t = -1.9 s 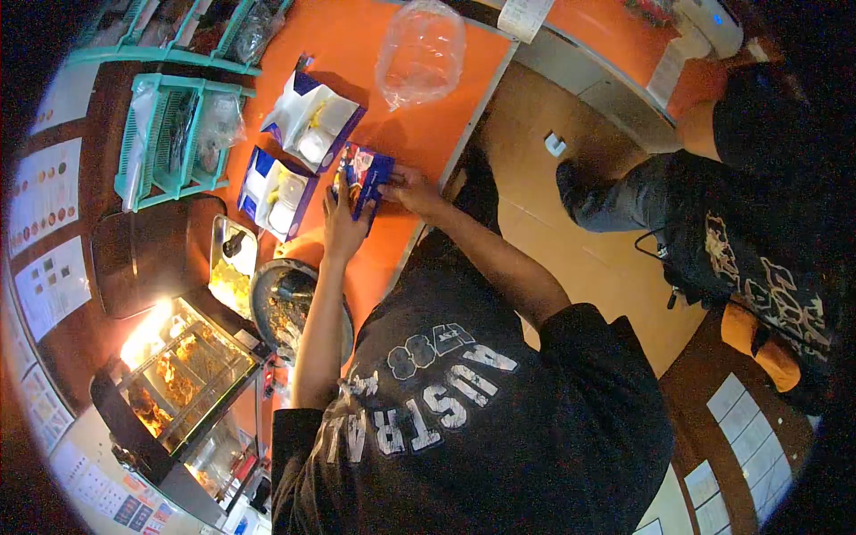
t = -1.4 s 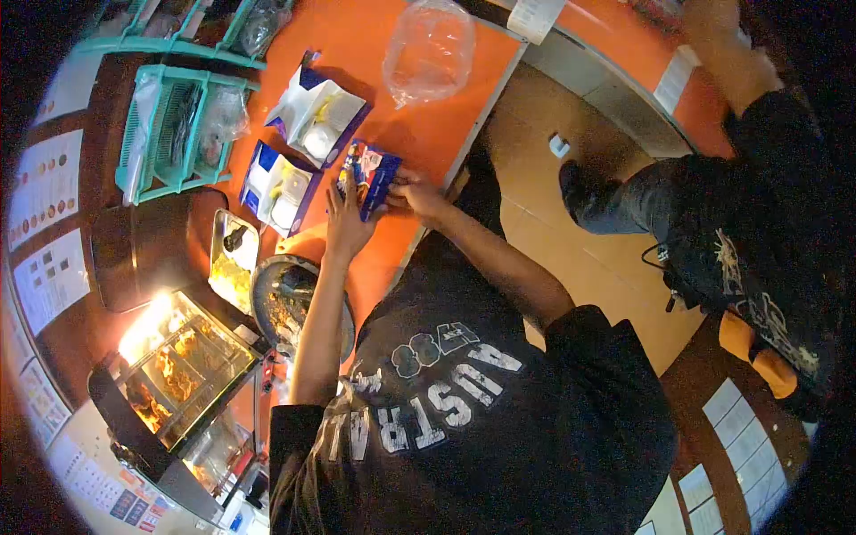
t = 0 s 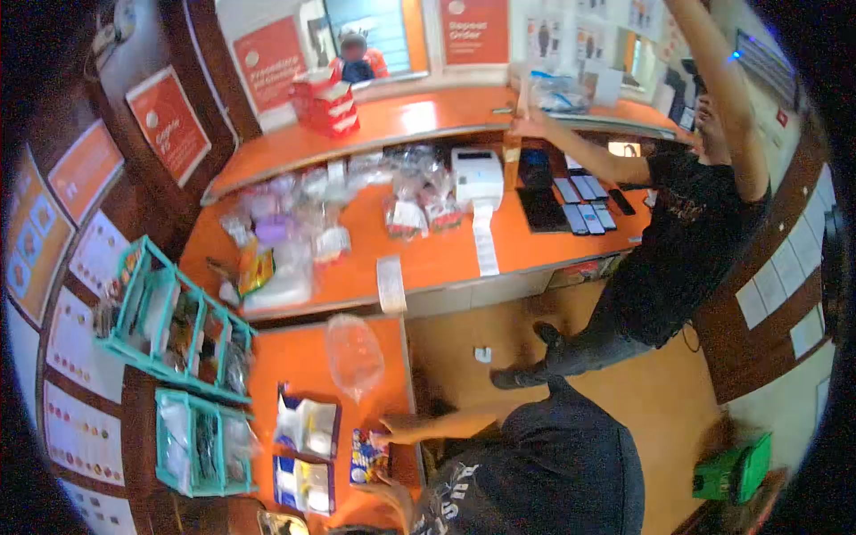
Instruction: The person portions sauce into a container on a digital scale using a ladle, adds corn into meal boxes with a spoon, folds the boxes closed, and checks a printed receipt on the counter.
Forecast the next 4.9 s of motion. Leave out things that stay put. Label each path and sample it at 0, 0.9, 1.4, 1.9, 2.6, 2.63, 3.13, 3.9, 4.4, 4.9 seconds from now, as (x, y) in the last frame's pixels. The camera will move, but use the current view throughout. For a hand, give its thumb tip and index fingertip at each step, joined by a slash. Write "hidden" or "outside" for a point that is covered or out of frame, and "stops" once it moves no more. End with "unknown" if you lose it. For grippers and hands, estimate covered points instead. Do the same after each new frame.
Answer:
left hand: (388, 469)/(363, 462) (438, 449)/(426, 440) (522, 464)/(515, 457) (523, 455)/(516, 452) (379, 472)/(361, 482) (381, 472)/(362, 482) (389, 456)/(346, 457) (396, 462)/(356, 469) (398, 459)/(362, 449) (432, 415)/(419, 396)
right hand: (378, 435)/(381, 426) (546, 422)/(557, 422) (578, 453)/(579, 449) (587, 453)/(590, 455) (411, 414)/(408, 405) (400, 413)/(396, 401) (390, 398)/(377, 386) (387, 450)/(384, 437) (471, 404)/(480, 406) (494, 429)/(494, 426)

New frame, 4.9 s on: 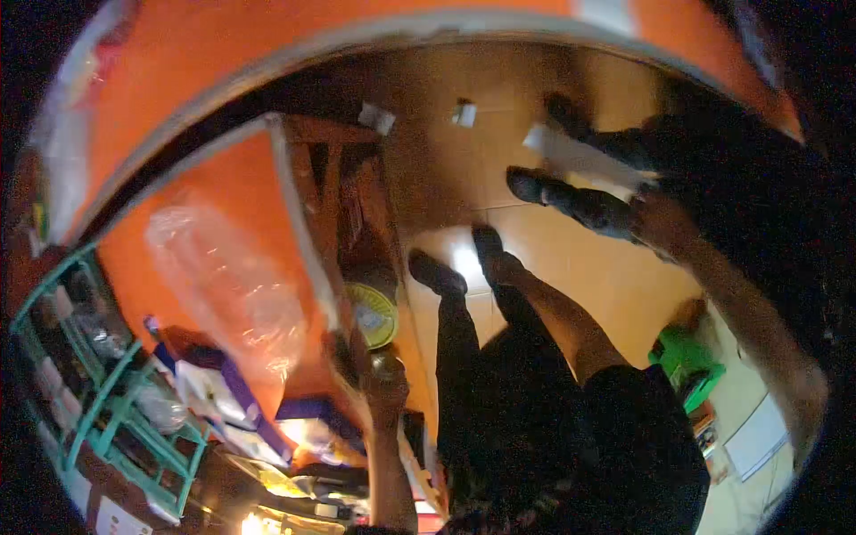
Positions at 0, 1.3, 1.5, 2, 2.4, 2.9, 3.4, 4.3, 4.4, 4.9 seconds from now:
printed paper receipt: (377, 119) (444, 319) (466, 408) (203, 427) (45, 352) (343, 15) (227, 33) (195, 43) (193, 41) (179, 31)
left hand: (390, 357)/(358, 330) (404, 362)/(356, 330) (445, 387)/(409, 364) (392, 465)/(377, 448) (294, 468)/(269, 445) (253, 429)/(237, 407) (249, 409)/(219, 367) (202, 47)/(164, 12) (204, 46)/(164, 11) (192, 35)/(160, 6)
right hand: (484, 260)/(484, 252) (456, 290)/(457, 269) (471, 371)/(468, 334) outside unknown

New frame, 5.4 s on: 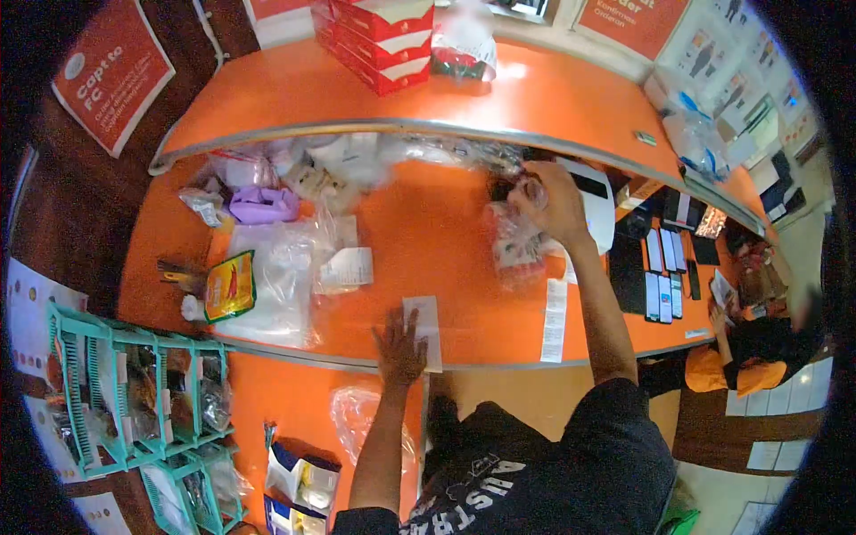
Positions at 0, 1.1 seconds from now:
clear bag with red food box: (519, 241) (446, 222)
right hand: (521, 190)/(528, 169) (458, 211)/(473, 180)

